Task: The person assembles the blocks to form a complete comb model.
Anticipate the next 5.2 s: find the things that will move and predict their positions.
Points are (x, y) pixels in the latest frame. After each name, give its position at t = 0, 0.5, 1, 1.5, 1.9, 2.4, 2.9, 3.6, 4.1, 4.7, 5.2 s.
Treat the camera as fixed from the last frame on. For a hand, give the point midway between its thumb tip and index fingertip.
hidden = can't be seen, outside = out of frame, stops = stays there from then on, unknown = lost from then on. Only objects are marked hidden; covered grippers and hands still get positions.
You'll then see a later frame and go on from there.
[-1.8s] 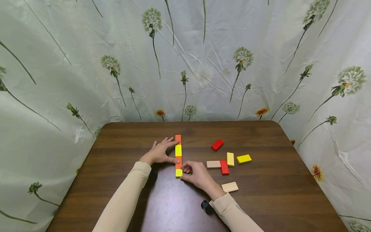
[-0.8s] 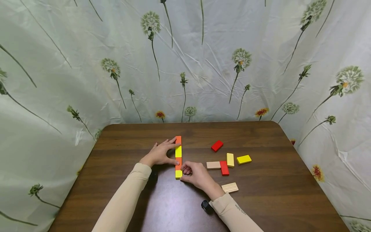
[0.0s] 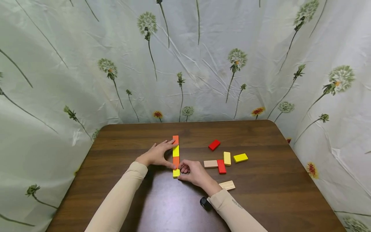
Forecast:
red block: (214, 145) (214, 145) (214, 145) (214, 145) (214, 145) (214, 144) (214, 145) (215, 144) (214, 146) (204, 152) (195, 162)
right hand: (176, 176) (176, 176) (196, 166) (220, 153) (216, 149) (216, 147) (215, 147) (216, 147) (215, 148) (205, 154) (196, 164)

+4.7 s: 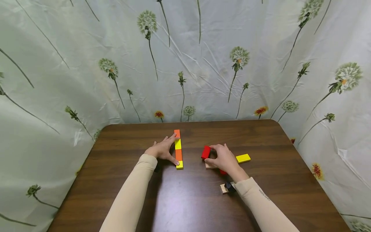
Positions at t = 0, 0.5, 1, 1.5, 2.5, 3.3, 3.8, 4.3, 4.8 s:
red block: (206, 153) (197, 162) (190, 175) (186, 178) (181, 175) stops
right hand: (207, 154) (198, 165) (191, 177) (186, 180) (181, 177) stops

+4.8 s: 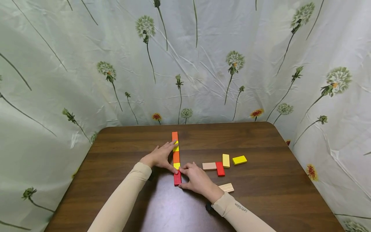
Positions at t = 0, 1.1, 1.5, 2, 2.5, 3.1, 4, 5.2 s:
red block: (220, 169) (220, 169) (220, 169) (220, 169) (221, 167) (223, 167) (216, 167) (186, 192)
right hand: (177, 179) (179, 179) (194, 171) (214, 168) (219, 169) (223, 169) (217, 170) (188, 196)

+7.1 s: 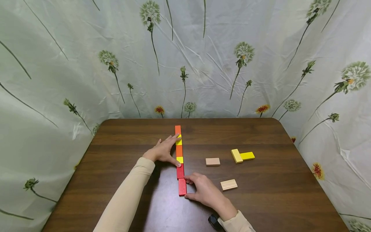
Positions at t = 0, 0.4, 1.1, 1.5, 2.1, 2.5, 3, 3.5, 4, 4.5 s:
right hand: (182, 189) (182, 189) (182, 189) (182, 189) (181, 189) (180, 191) (182, 191) (203, 167) (214, 160) (215, 163)

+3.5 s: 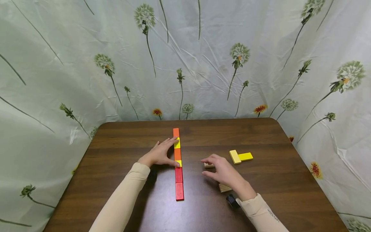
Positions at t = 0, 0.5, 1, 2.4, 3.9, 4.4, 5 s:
tan wooden block: (209, 164) (209, 164) (211, 164) (204, 150) (188, 132) stops
right hand: (200, 169) (212, 161) (213, 165) (209, 152) (192, 135) (189, 132) (188, 132)

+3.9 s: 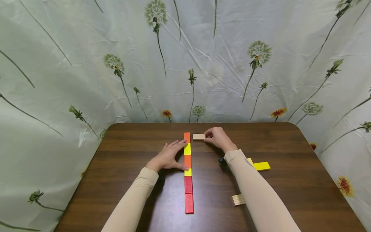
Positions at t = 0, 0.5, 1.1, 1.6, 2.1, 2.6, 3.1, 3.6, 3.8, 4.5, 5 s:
right hand: (203, 139) (200, 136) (199, 136) (202, 136) (209, 139) (220, 142) (229, 146) (237, 150) (243, 156) (248, 165) (241, 161)

